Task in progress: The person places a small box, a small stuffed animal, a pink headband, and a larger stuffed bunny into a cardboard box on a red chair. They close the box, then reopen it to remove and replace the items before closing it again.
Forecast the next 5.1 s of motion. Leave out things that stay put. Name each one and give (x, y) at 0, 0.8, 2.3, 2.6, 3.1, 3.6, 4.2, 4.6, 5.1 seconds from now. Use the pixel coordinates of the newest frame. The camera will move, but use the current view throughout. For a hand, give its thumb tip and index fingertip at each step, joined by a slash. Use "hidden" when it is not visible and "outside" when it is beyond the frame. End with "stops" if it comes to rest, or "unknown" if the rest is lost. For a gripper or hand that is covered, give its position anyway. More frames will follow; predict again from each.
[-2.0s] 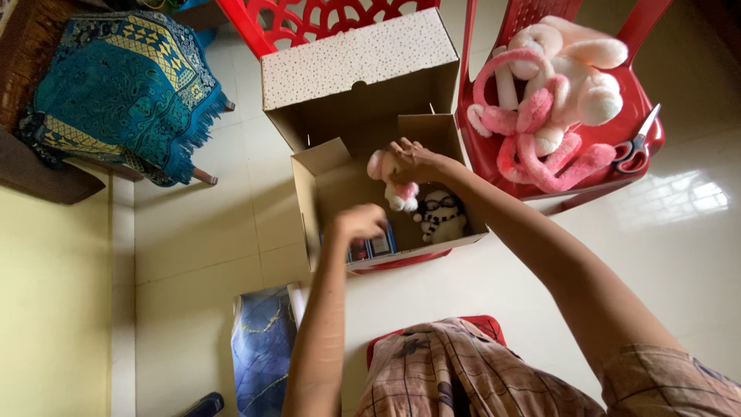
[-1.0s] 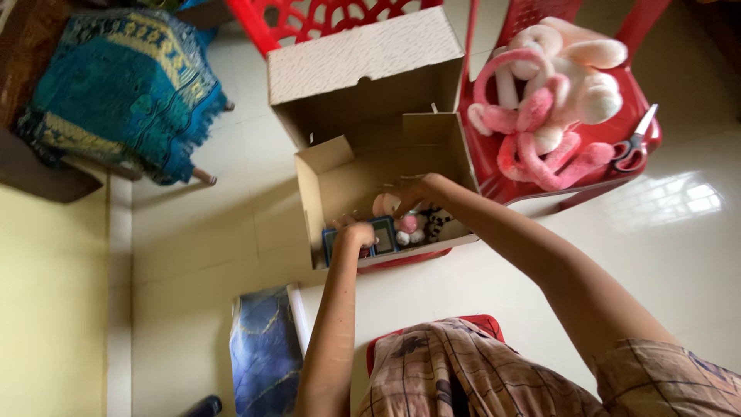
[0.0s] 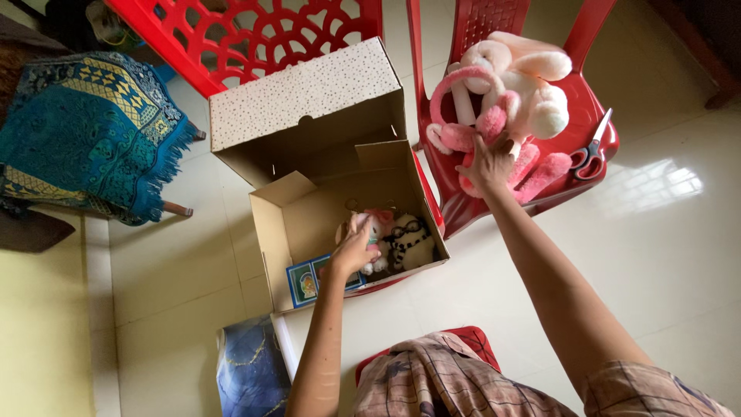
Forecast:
small pink and white plush toy: (372, 240) (375, 241) (313, 317) stops
fluffy pink earmuff headband: (484, 127) (486, 124) (329, 137) (325, 210) (347, 237) (331, 222) (336, 220) (345, 251) (345, 255)
left hand: (378, 254)/(370, 214) (375, 247)/(361, 215) (313, 227)/(306, 213) (267, 232)/(286, 214) (330, 239)/(319, 227) (332, 253)/(334, 246) (300, 196)/(288, 182) (298, 224)/(267, 196) (330, 223)/(311, 197)
right hand: (458, 172)/(477, 134) (460, 166)/(479, 134) (383, 178)/(370, 91) (385, 220)/(338, 199) (381, 244)/(361, 222) (365, 232)/(347, 204) (358, 236)/(350, 199) (363, 277)/(348, 242) (348, 262)/(334, 223)

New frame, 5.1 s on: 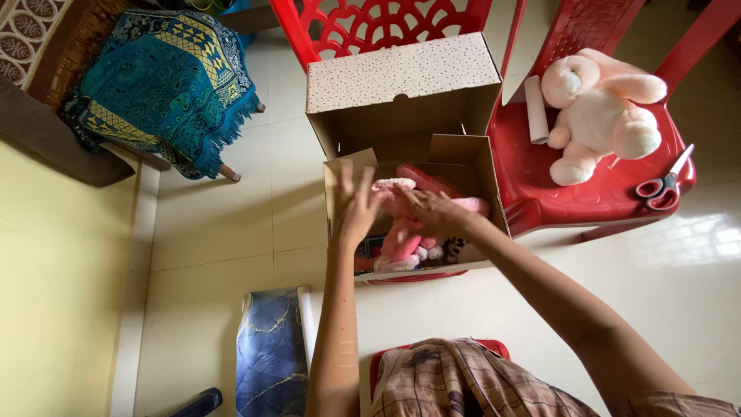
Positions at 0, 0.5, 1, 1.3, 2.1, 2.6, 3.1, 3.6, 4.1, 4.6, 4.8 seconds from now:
fluffy pink earmuff headband: (401, 222) (394, 211) (391, 194) (389, 190) (395, 195) (396, 191) (396, 191) (400, 197) stops
left hand: (387, 191)/(375, 162) (405, 245)/(401, 186) (392, 217)/(405, 176) (404, 218)/(396, 167) (378, 179)/(353, 139) (385, 203)/(366, 136) (386, 204)/(370, 146) (387, 205)/(368, 138) stops
right hand: (398, 232)/(390, 192) (446, 215)/(429, 192) (441, 201)/(429, 180) (446, 200)/(423, 173) (442, 192)/(446, 190) (437, 157)/(437, 150) (459, 151)/(448, 139) (382, 175)/(382, 169) (394, 187)/(387, 171) (471, 145)/(461, 137) (465, 148)/(468, 131)

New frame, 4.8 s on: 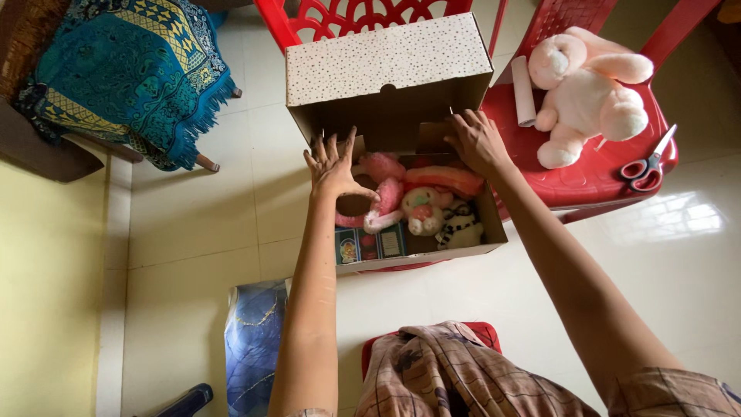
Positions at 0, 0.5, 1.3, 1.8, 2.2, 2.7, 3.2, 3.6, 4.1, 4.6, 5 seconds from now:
small pink and white plush toy: (423, 211) (423, 211) (423, 211) (420, 215) (419, 218) (418, 220) (418, 218) (416, 229) stops
left hand: (376, 202)/(352, 127) (374, 199)/(352, 125) (375, 199)/(351, 124) (374, 198)/(349, 123) (377, 200)/(350, 124) (376, 203)/(352, 126) (378, 205)/(348, 127) (382, 208)/(352, 131) (375, 212)/(343, 159) (402, 213)/(375, 152) (440, 202)/(417, 142)
right hand: (450, 138)/(453, 121) (454, 195)/(450, 189) (433, 215)/(425, 200) (420, 223)/(415, 221) (425, 232)/(416, 214) (421, 229)/(415, 219) (423, 235)/(407, 212) (437, 214)/(428, 188) (473, 190)/(470, 172) (462, 198)/(454, 174) (506, 175)/(519, 136)

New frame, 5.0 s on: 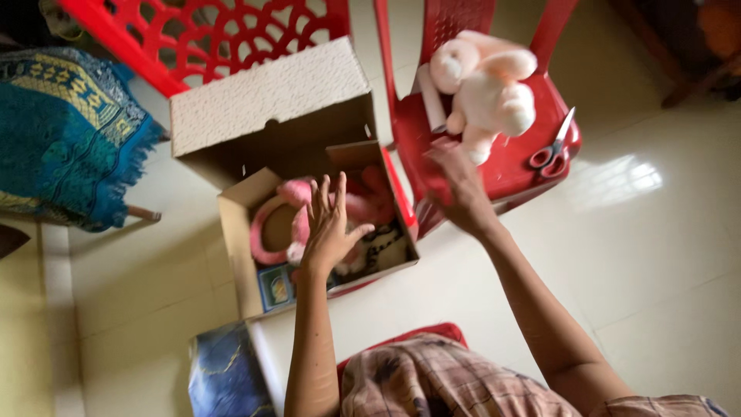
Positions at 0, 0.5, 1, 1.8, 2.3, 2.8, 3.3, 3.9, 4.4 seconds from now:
large pale pink stuffed bunny: (482, 95) (493, 102) (565, 63) (432, 148) (345, 213) (312, 244) (321, 243) (319, 241) (314, 234)
left hand: (374, 228)/(338, 173) (383, 233)/(357, 184) (389, 231)/(364, 182) (300, 230)/(243, 162) (251, 228)/(230, 190) (258, 257)/(236, 233) (295, 256)/(258, 221) (272, 233)/(270, 221) (299, 275)/(262, 216)
right hand: (431, 191)/(433, 154) (530, 102)/(522, 107) (595, 108)/(576, 105) (523, 190)/(497, 178) (482, 171)/(452, 158) (367, 196)/(355, 184) (380, 216)/(365, 192) (339, 252)/(327, 202) (336, 246)/(321, 194)

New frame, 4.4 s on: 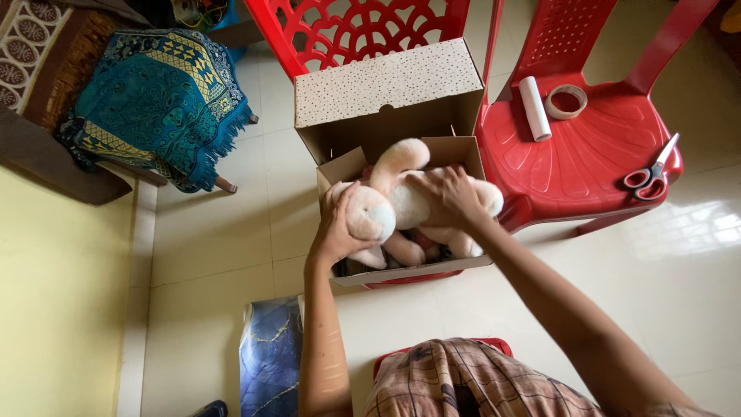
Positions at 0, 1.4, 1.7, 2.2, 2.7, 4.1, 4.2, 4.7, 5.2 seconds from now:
left hand: (380, 244)/(358, 183) (375, 233)/(372, 198) (394, 212)/(379, 183) (415, 221)/(403, 165) (376, 212)/(332, 186) (409, 185)/(414, 168) (409, 190)/(411, 178) (352, 183)/(349, 174) (340, 185)/(343, 169)
right hand: (416, 224)/(410, 173) (423, 236)/(419, 176) (428, 230)/(429, 172) (425, 233)/(436, 175) (421, 228)/(424, 170) (443, 205)/(435, 173) (430, 223)/(420, 183) (428, 228)/(414, 189) (380, 173)/(358, 151)

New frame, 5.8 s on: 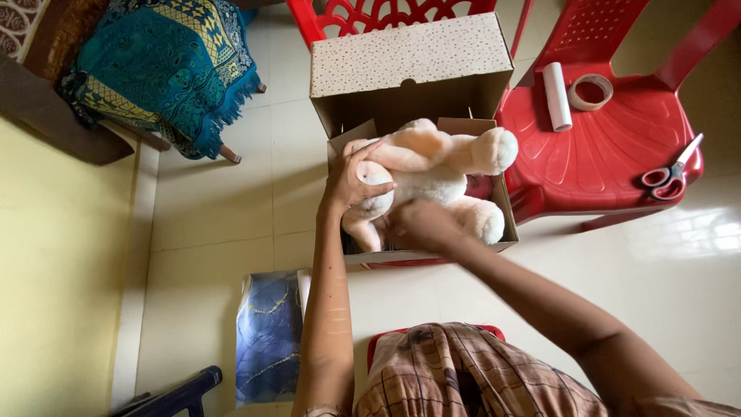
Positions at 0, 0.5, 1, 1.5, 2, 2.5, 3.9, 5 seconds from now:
left hand: (394, 189)/(381, 141) (393, 203)/(377, 144) (367, 208)/(366, 151) (358, 210)/(362, 160) (411, 195)/(406, 173) (396, 146)/(361, 120) (406, 172)/(388, 123) (395, 196)/(371, 160)
right hand: (388, 229)/(407, 234) (407, 220)/(409, 206) (442, 219)/(464, 187) (434, 189)/(439, 142) (430, 165)/(427, 147) (414, 164)/(413, 139) (505, 60)/(478, 75) (501, 132)/(497, 132)

